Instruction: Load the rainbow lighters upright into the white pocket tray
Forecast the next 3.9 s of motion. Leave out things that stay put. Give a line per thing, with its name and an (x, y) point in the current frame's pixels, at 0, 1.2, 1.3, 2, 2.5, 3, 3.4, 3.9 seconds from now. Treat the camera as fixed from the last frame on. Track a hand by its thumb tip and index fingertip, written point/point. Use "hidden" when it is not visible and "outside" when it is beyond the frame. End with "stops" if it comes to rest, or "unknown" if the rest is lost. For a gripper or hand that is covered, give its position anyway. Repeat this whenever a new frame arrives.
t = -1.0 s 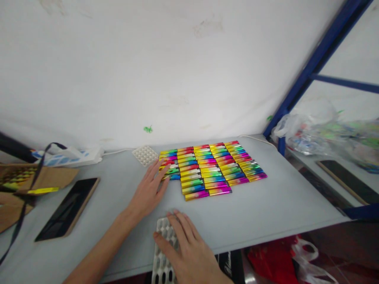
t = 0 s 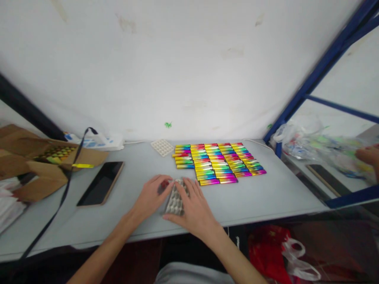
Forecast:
white pocket tray: (176, 198) (146, 204) (144, 206) (147, 193) (147, 196) (147, 195) (147, 195) (161, 193)
white pocket tray: (162, 147) (145, 179) (142, 183) (145, 174) (146, 174) (149, 174) (149, 174) (159, 174)
left hand: (172, 183)/(172, 182) (147, 217)/(143, 201) (146, 214)/(137, 194) (152, 205)/(146, 179) (151, 207)/(146, 182) (151, 206)/(144, 179) (152, 204)/(145, 180) (160, 202)/(155, 180)
right hand: (163, 221)/(174, 183) (146, 193)/(138, 173) (142, 200)/(134, 183) (152, 176)/(148, 171) (152, 175)/(150, 171) (164, 167)/(165, 157) (166, 166)/(168, 159) (168, 164)/(169, 160)

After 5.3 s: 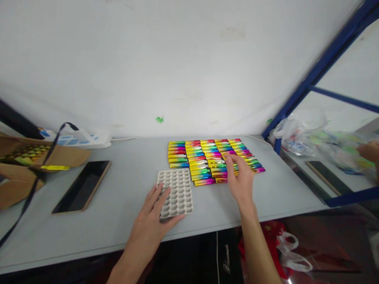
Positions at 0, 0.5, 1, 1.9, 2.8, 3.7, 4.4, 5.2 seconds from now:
gold and red lighter: (235, 140) (235, 140) (235, 140) (235, 140) (235, 140) (236, 140) (228, 126) (188, 158)
right hand: (230, 159)/(225, 158) (260, 164)/(254, 181) (261, 167)/(256, 174) (232, 185)/(232, 179) (232, 184)/(232, 177) (234, 140)/(236, 140) (229, 123)/(229, 124) (182, 152)/(190, 166)

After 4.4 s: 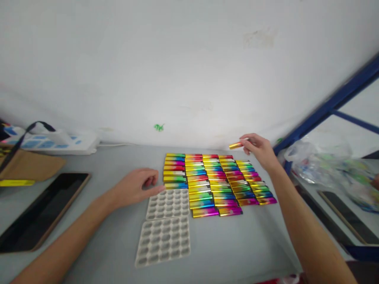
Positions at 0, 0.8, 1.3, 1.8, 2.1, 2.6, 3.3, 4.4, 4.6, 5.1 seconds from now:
gold and red lighter: (238, 145) (188, 183) (187, 183) (186, 183) (191, 185) (167, 189) (153, 189) stops
left hand: (165, 187)/(153, 188) (166, 185)/(153, 188) (167, 185)/(154, 189) (168, 191)/(152, 190) (167, 194)/(151, 189) (155, 190)/(143, 193) (149, 205)/(150, 194) (154, 205)/(159, 189) (154, 204)/(157, 189) (153, 205)/(154, 191)
right hand: (239, 142)/(239, 141) (181, 175)/(190, 192) (175, 182)/(180, 189) (181, 183)/(189, 188) (184, 189)/(188, 189) (162, 194)/(166, 192) (147, 193)/(155, 192) (151, 196)/(156, 189) (187, 169)/(186, 162) (226, 158)/(226, 156)

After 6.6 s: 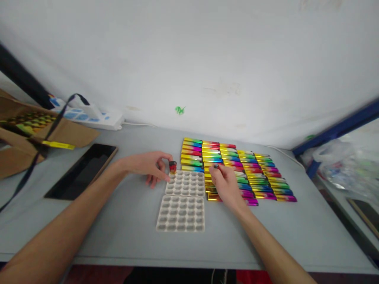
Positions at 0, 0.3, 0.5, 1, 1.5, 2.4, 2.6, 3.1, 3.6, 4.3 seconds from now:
gold and red lighter: (214, 169) (212, 169) (198, 178) (175, 175) (171, 170) stops
gold and red lighter: (228, 145) (228, 145) (228, 145) (228, 145) (228, 145) (230, 141) (236, 130) (207, 165) (204, 169) (188, 182)
right hand: (208, 166)/(215, 180) (202, 167)/(208, 177) (195, 172)/(202, 180) (174, 177)/(178, 179) (167, 177)/(178, 175) (229, 142)/(232, 142) (235, 133)/(234, 133) (208, 153)/(202, 160) (195, 165)/(202, 178) (183, 173)/(186, 180)

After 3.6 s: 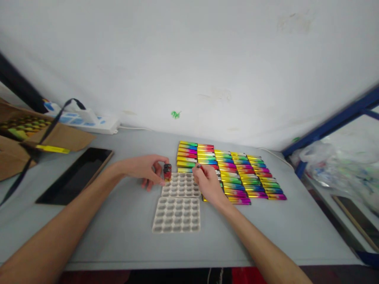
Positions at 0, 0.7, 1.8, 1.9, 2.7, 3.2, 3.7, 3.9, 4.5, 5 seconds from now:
gold and red lighter: (199, 170) (184, 183) (165, 178) stops
gold and red lighter: (205, 145) (205, 145) (205, 145) (205, 145) (218, 137) (209, 158) (198, 172) (194, 170) (166, 187) (165, 182)
left hand: (169, 187)/(166, 177) (168, 189)/(166, 176) (166, 190)/(166, 178) (166, 191)/(166, 178) (165, 191)/(165, 178) (166, 190)/(166, 177) (166, 191)/(165, 178) (165, 191)/(166, 178) (163, 191)/(166, 177) (162, 191)/(165, 176)
right hand: (191, 167)/(198, 179) (179, 174)/(182, 181) (176, 170)/(184, 173) (195, 153)/(197, 157) (219, 133)/(219, 134) (203, 151)/(202, 160) (189, 170)/(195, 179) (184, 168)/(190, 178) (166, 188)/(169, 189) (161, 192)/(168, 188)

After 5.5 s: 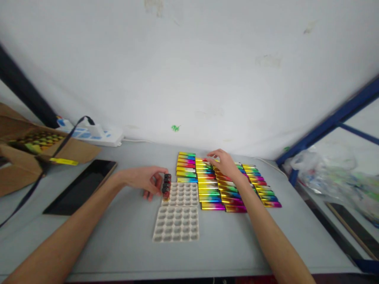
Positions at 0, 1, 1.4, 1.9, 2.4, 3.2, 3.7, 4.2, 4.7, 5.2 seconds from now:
gold and red lighter: (204, 159) (204, 158) (217, 153) (202, 174) (203, 177) (169, 199) (166, 197) (163, 195) (165, 197) (165, 197)
right hand: (207, 159)/(207, 157) (203, 159)/(205, 159) (213, 152)/(214, 153) (194, 172)/(197, 182) (195, 173)/(200, 186) (166, 205)/(168, 202) (159, 205)/(170, 201) (155, 207)/(168, 197) (196, 177)/(196, 182) (225, 175)/(224, 174)

